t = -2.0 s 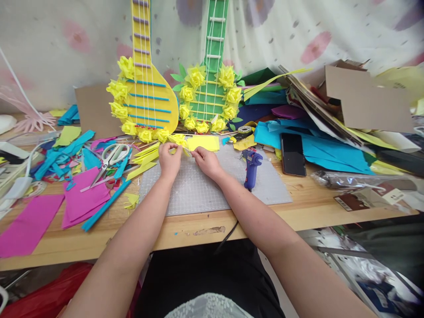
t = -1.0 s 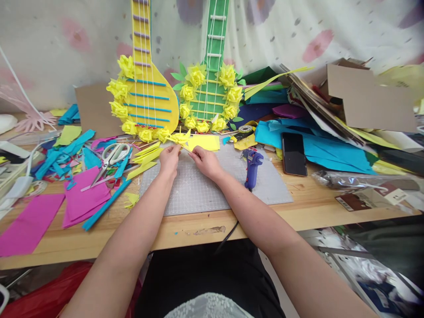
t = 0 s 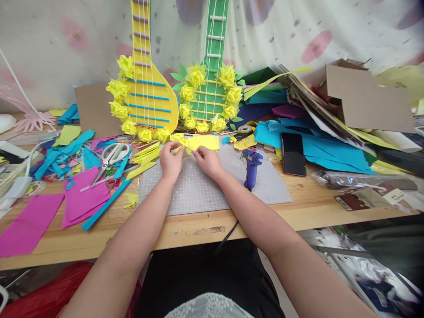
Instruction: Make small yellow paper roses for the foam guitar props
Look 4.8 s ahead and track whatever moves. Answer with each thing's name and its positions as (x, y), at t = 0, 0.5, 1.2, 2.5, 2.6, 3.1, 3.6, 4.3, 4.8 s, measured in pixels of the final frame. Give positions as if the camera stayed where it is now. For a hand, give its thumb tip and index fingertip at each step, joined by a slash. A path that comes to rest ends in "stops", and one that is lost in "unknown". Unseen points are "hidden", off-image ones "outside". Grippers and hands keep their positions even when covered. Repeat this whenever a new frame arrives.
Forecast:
right hand: (193, 151)/(195, 157) (190, 153)/(193, 159) (191, 157)/(192, 159) (191, 155)/(191, 161) (191, 156)/(191, 161) (191, 159)/(187, 159) (191, 155)/(188, 157) (190, 158)/(187, 151) (191, 157)/(185, 149)

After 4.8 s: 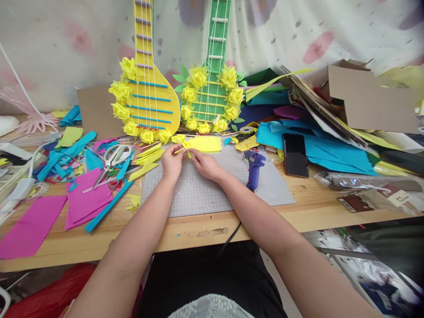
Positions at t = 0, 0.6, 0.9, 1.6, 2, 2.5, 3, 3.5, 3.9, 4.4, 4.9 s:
thin wooden curling stick: hidden hidden hidden hidden hidden (191, 152) (190, 153) (193, 153) (193, 155) (199, 149) (206, 144)
left hand: (187, 149)/(183, 145) (187, 149)/(184, 144) (186, 149)/(183, 144) (184, 148)/(181, 143) (185, 147)/(182, 142) (184, 147)/(183, 142) (182, 147)/(182, 142) (181, 147)/(182, 141) (182, 148)/(183, 143) (181, 151)/(176, 144) (174, 152)/(174, 146)
right hand: (193, 158)/(187, 150) (193, 159)/(189, 151) (192, 159)/(187, 152) (193, 159)/(187, 151) (194, 157)/(188, 152) (194, 156)/(188, 152) (193, 157)/(190, 154) (196, 154)/(192, 157) (196, 155)/(193, 158) (203, 149)/(199, 153) (208, 148)/(207, 149)

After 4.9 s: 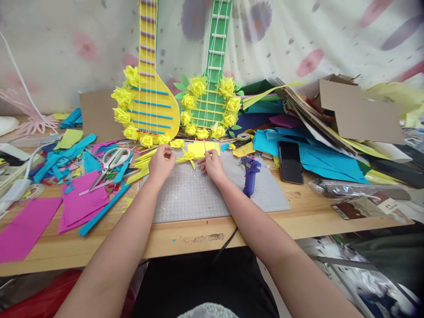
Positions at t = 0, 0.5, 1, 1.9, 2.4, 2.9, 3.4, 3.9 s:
thin wooden curling stick: (205, 149) (200, 149) (189, 155) (195, 157) hidden hidden hidden (186, 154)
left hand: (172, 156)/(173, 151) (188, 163)/(186, 156) (183, 158)/(178, 150) (189, 160)/(188, 149) (187, 159)/(191, 151) (188, 158)/(192, 151) (186, 158)/(191, 150) (186, 156)/(188, 148)
right hand: (206, 153)/(205, 154) (202, 153)/(201, 155) (191, 158)/(190, 158) (193, 159)/(193, 156) (194, 158)/(193, 159) (196, 159)/(194, 159) (194, 161)/(193, 157) (191, 159)/(192, 156)

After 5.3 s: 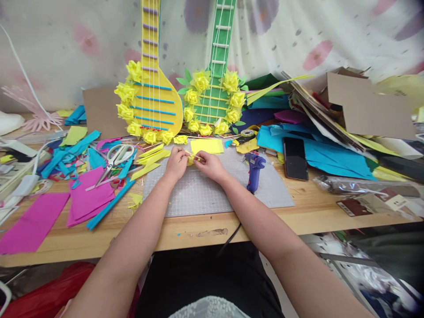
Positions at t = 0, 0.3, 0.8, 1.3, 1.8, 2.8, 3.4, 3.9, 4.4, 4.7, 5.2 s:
yellow paper rose on a short stem: (190, 159) (189, 159) (192, 152) (187, 150) (186, 147) (191, 150) (189, 151) (187, 143) (191, 144) (187, 141) (187, 142)
thin wooden curling stick: (185, 153) (175, 151) (187, 160) (188, 158) (188, 155) hidden (190, 160) (192, 157) stops
left hand: (184, 156)/(189, 159) (179, 150)/(183, 151) (188, 154)/(191, 157) (187, 153)/(187, 149) (189, 152)/(190, 150) (194, 156)/(194, 151) (190, 152)/(188, 150) (189, 150)/(185, 150) (190, 150)/(189, 149) (189, 151)/(189, 149) (190, 149)/(186, 150)
right hand: (195, 162)/(195, 162) (195, 161)/(194, 161) (195, 159)/(192, 159) (192, 156)/(193, 159) (195, 154)/(191, 154) (196, 150)/(201, 154) (194, 154)/(195, 156) (192, 157)/(196, 160) (193, 158)/(197, 161) (190, 159)/(195, 160) (193, 156)/(197, 159)

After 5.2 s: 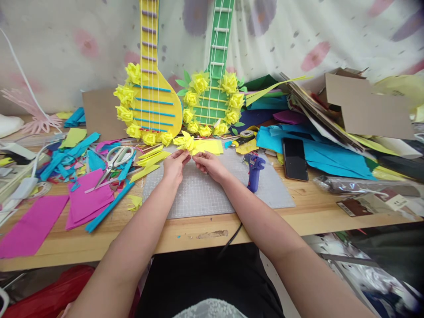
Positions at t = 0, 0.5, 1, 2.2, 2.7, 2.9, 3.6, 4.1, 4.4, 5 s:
yellow paper rose on a short stem: (186, 143) (184, 145) (183, 144) (184, 146) (185, 142) (185, 142) (187, 142) (187, 141) (186, 141) (180, 153)

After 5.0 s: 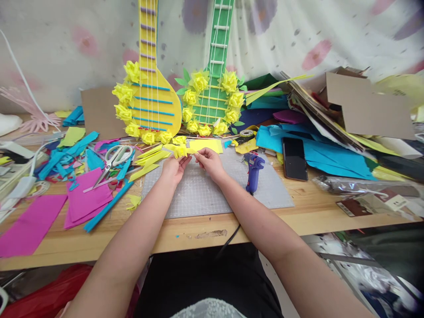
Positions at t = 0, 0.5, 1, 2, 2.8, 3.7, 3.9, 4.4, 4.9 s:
yellow paper rose on a short stem: (180, 152) (182, 142) (184, 141) (183, 144) (190, 151) (192, 155) (190, 153) (190, 147) (190, 147)

